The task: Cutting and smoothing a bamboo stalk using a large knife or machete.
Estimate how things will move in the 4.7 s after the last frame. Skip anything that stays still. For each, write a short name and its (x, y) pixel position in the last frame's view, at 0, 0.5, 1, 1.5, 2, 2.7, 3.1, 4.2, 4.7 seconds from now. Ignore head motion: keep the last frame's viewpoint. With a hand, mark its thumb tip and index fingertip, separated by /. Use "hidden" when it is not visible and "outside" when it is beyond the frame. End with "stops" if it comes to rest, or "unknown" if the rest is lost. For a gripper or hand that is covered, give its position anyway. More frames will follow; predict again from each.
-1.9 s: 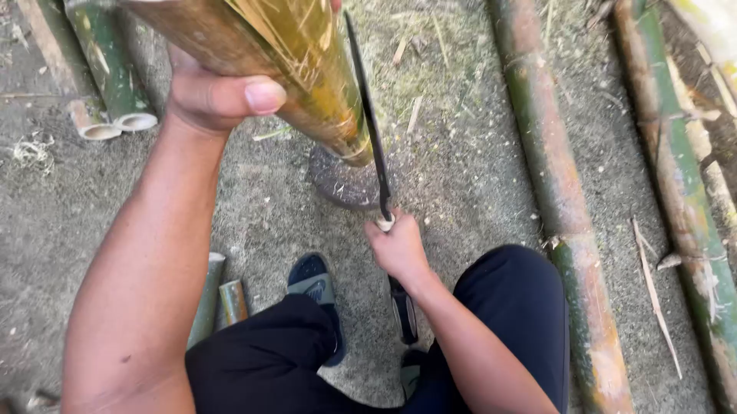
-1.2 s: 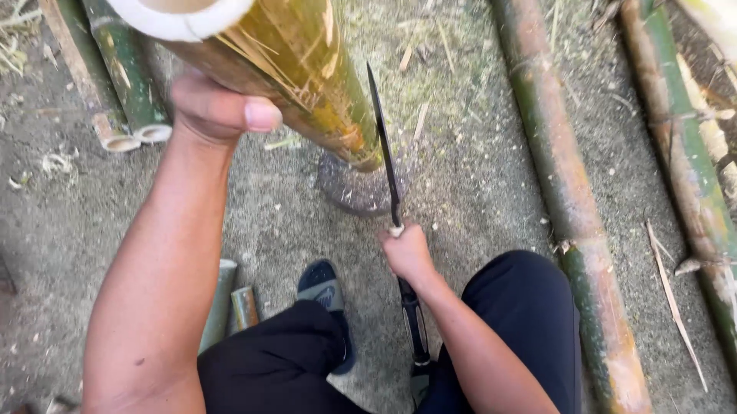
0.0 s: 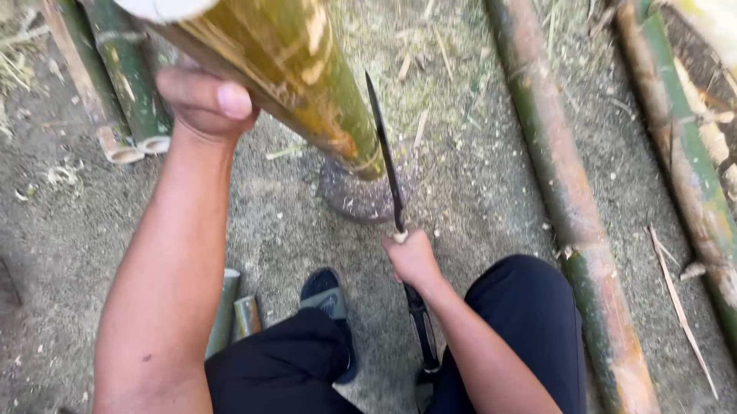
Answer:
thick yellow-green bamboo section: (302, 90) (309, 92) (312, 82) (327, 101) (298, 107) (306, 100) (312, 90) (315, 105) (321, 114)
long dark machete: (398, 214) (392, 205) (391, 207) (391, 202) (390, 207) (395, 209) (396, 195) (402, 214) (394, 209)
left hand: (236, 93)/(242, 2) (230, 92)/(259, 40) (237, 70)/outside (332, 83)/outside (303, 25)/outside (284, 26)/outside (278, 28)/outside (272, 31)/outside (302, 46)/(235, 18)
right hand: (383, 237)/(389, 247) (383, 235)/(388, 247) (378, 228)/(377, 223) (375, 214)/(383, 220) (376, 227)/(379, 233) (380, 232)/(387, 245) (379, 223)/(385, 236) (391, 239)/(395, 248) (383, 233)/(387, 244)

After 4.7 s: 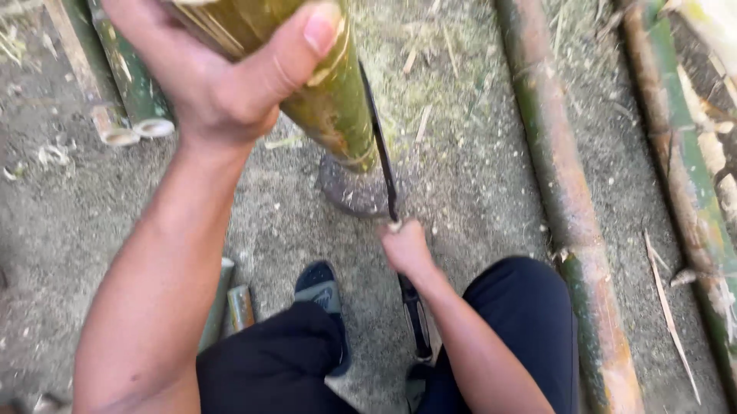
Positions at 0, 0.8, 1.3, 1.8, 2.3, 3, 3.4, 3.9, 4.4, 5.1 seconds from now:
thick yellow-green bamboo section: (327, 101) (329, 109) (321, 106) (323, 99) (317, 93) (326, 105) (294, 92) (247, 86) (255, 93) (281, 83)
long dark machete: (393, 205) (398, 199) (396, 221) (392, 208) (390, 208) (388, 210) (377, 216) (364, 220) (370, 225) (370, 210)
left hand: (310, 27)/outside (301, 74)/outside (289, 67)/outside (308, 35)/outside (292, 18)/outside (315, 59)/outside (236, 52)/outside (202, 45)/outside (199, 52)/outside (177, 64)/outside
right hand: (380, 228)/(383, 239) (381, 229)/(384, 237) (379, 239)/(383, 255) (379, 236)/(385, 250) (378, 236)/(382, 248) (370, 236)/(374, 245) (363, 239)/(368, 256) (357, 242)/(364, 251) (361, 243)/(366, 253) (357, 233)/(363, 248)

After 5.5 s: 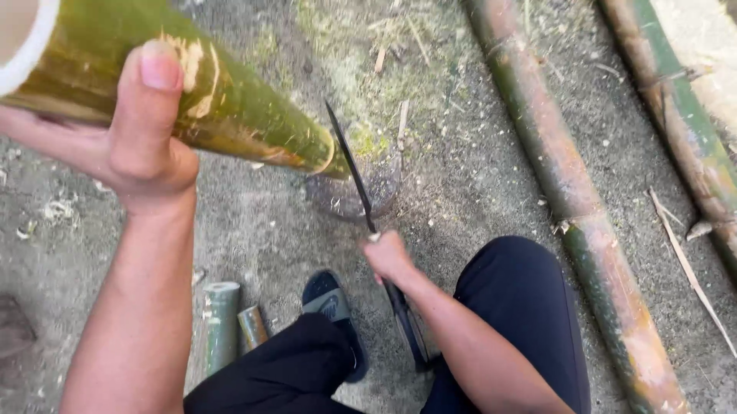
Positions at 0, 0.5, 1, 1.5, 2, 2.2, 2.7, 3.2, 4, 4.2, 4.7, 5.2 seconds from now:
thick yellow-green bamboo section: (230, 109) (223, 99) (253, 85) (230, 174) (248, 204) (268, 206) (272, 198) (268, 196) (226, 179) (196, 142) (250, 128) (289, 105)
long dark machete: (371, 224) (359, 220) (354, 192) (425, 133) (398, 206) (390, 250) (389, 257) (376, 256) (401, 251) (399, 254) (386, 202) (393, 224)
left hand: (144, 99)/(9, 36) (280, 136)/(222, 94) (303, 114)/(265, 68) (299, 185)/(250, 141) (320, 198)/(275, 162) (324, 218)/(270, 164) (317, 210)/(259, 161) (315, 211)/(255, 161) (88, 191)/(129, 128) (7, 180)/outside (206, 38)/outside (173, 92)/(207, 79)
right hand: (361, 241)/(369, 258) (349, 238)/(355, 240) (339, 197)/(333, 204) (400, 163)/(388, 153) (390, 225)/(383, 228) (381, 245)/(378, 245) (380, 251)/(383, 247) (370, 250)/(371, 253) (395, 256)/(399, 259) (396, 261)/(400, 264) (380, 213)/(385, 219) (384, 223)/(386, 230)

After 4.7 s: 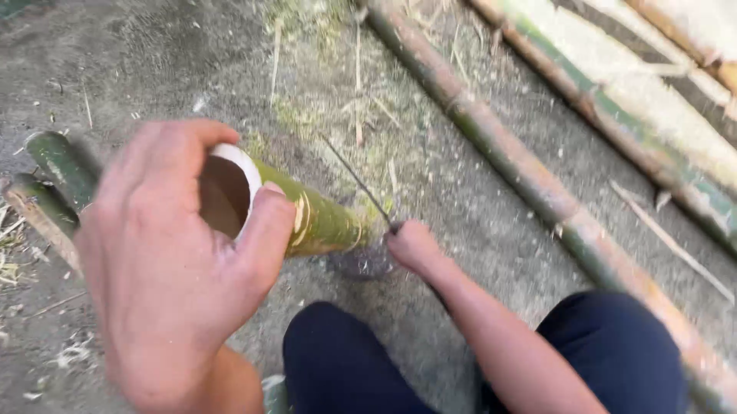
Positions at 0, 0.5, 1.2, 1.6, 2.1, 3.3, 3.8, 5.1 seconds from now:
thick yellow-green bamboo section: (311, 221) (315, 186) (346, 142) (332, 148) (334, 157) (334, 149) (337, 149) (380, 222)
long dark machete: (389, 224) (401, 243) (381, 233) (393, 242) (378, 259) (367, 247) (361, 226) (425, 272)
left hand: (273, 174)/(232, 137) (236, 203)/(249, 183) (287, 177)/(290, 172) (277, 184)/(280, 178) (284, 190)/(292, 185) (276, 167)/(300, 179) (288, 168)/(307, 182) (371, 273)/(408, 275)
right hand: (387, 236)/(392, 240) (393, 244)/(396, 249) (387, 242)/(392, 245) (398, 256)/(407, 257) (389, 267)/(390, 261) (378, 253)/(380, 247) (370, 232)/(374, 226) (439, 281)/(439, 277)

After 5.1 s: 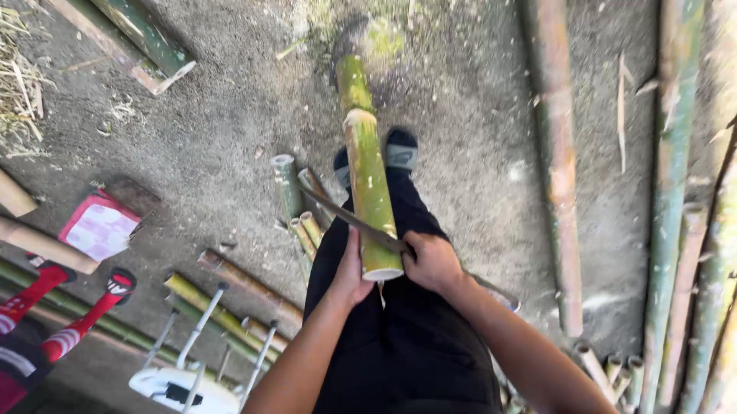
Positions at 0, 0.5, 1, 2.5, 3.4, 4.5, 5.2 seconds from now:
thick yellow-green bamboo section: (366, 167) (369, 168) (362, 168) (334, 159) (340, 161) (346, 160) (347, 155)
long dark machete: (397, 245) (412, 248) (389, 257) (413, 257) (412, 251) (414, 239) (413, 243)
left hand: (351, 228)/(382, 228) (368, 224)/(394, 227) (367, 234)/(359, 222) (328, 222)/(356, 206) (333, 225)/(363, 209) (332, 228)/(370, 217) (334, 222)/(369, 213)
right hand: (406, 259)/(407, 251) (421, 252)/(427, 249) (396, 262)/(390, 246) (422, 246)/(429, 243) (427, 241)/(426, 237) (426, 238)/(423, 234) (427, 244)/(427, 239)

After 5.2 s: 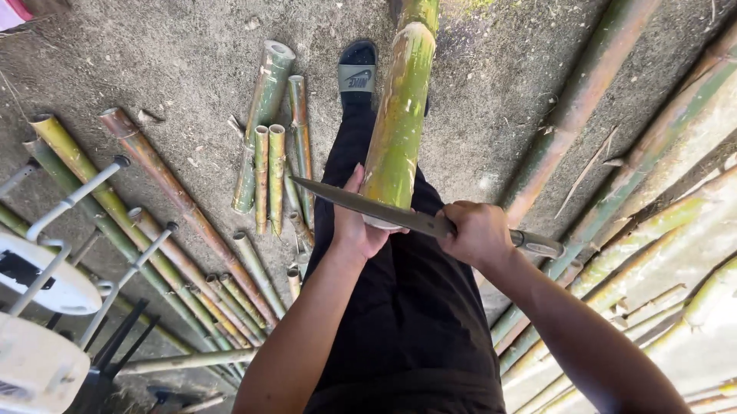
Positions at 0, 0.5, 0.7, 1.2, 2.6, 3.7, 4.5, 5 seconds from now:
thick yellow-green bamboo section: (407, 98) (407, 103) (406, 105) (406, 99) (403, 103) (396, 95) (393, 94) (392, 109)
long dark machete: (426, 224) (429, 223) (428, 229) (434, 227) (437, 191) (423, 209) (426, 198) (424, 212)
left hand: (354, 168)/(398, 174) (358, 174)/(397, 175) (357, 176)/(396, 174) (358, 176)/(400, 170) (357, 174)/(397, 174) (348, 165)/(388, 162) (342, 169)/(378, 166) (341, 176)/(376, 169)
right hand: (443, 232)/(443, 226) (445, 222)/(451, 225) (442, 219)/(451, 220) (446, 224)/(453, 224) (450, 204)/(453, 200) (438, 204)/(439, 201) (433, 186)/(442, 189) (427, 209)/(438, 207)

